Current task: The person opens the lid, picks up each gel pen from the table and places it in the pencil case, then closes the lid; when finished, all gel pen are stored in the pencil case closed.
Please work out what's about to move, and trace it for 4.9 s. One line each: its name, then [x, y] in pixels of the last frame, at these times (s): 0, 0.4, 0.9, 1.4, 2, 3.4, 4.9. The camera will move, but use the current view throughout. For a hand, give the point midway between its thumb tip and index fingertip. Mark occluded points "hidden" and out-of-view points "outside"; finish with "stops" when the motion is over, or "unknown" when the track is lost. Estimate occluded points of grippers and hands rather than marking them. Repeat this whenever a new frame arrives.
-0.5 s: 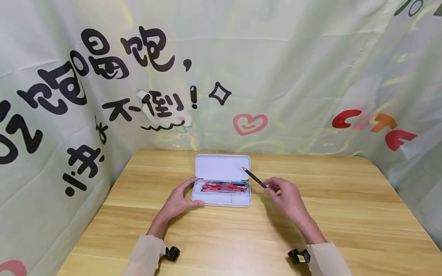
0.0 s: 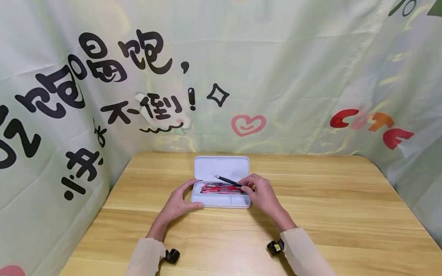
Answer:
black gel pen: [231, 182] [225, 187] [225, 189] [225, 189] [225, 189] hidden hidden
right hand: [244, 187] [236, 190] [233, 190] [250, 180] [253, 182] [251, 183] [250, 192]

